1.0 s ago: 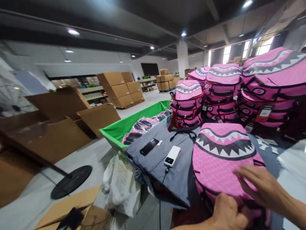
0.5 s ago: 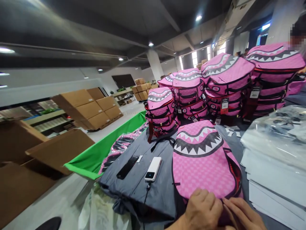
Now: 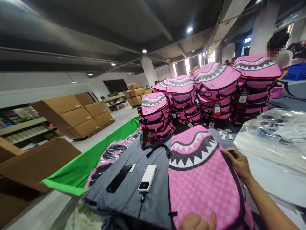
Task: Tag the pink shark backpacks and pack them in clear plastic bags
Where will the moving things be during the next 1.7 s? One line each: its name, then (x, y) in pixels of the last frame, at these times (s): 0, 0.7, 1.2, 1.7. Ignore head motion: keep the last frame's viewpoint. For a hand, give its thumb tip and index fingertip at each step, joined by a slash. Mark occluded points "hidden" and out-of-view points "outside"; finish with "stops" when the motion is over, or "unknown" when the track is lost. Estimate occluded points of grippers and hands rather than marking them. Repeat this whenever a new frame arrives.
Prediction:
pink shark backpack: (205, 178) (197, 166) (202, 160) (198, 161)
left hand: (210, 210)/(212, 206) (233, 217)/(226, 208) (250, 207)/(239, 198) (217, 211)/(213, 212)
right hand: (223, 146)/(222, 149) (235, 205)/(230, 196) unknown

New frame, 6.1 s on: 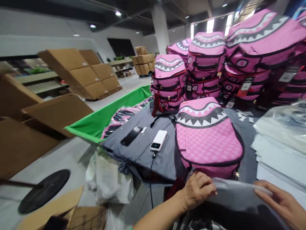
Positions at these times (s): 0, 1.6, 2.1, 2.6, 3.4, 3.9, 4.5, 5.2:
pink shark backpack: (208, 137) (209, 137) (222, 118) (215, 126) (212, 135) (211, 135) (211, 138) (209, 139)
clear plastic bag: (237, 195) (219, 186) (237, 118) (227, 138) (220, 177) (219, 180) (226, 186) (219, 188)
left hand: (217, 191)/(215, 187) (203, 184)/(201, 179) (199, 108)/(200, 112) (191, 125)/(194, 132) (208, 177)/(205, 182) (210, 180)/(205, 171) (211, 183)/(209, 186) (209, 194)/(207, 193)

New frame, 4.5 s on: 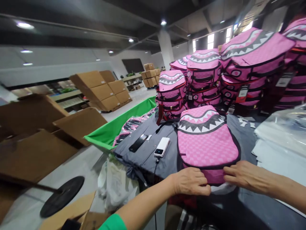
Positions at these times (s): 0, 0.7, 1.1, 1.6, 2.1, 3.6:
clear plastic bag: (221, 189) (215, 191) (217, 194) (232, 188) hidden (241, 178)
left hand: (207, 186)/(205, 189) (205, 197)/(203, 196) (202, 200)/(202, 200) (229, 195)/(224, 206) (219, 190)/(216, 187) (235, 189)/(233, 189)
right hand: (228, 174)/(228, 183) (232, 181)/(234, 187) (246, 191)/(244, 190) (240, 176)/(236, 181) (226, 185)/(225, 185) outside

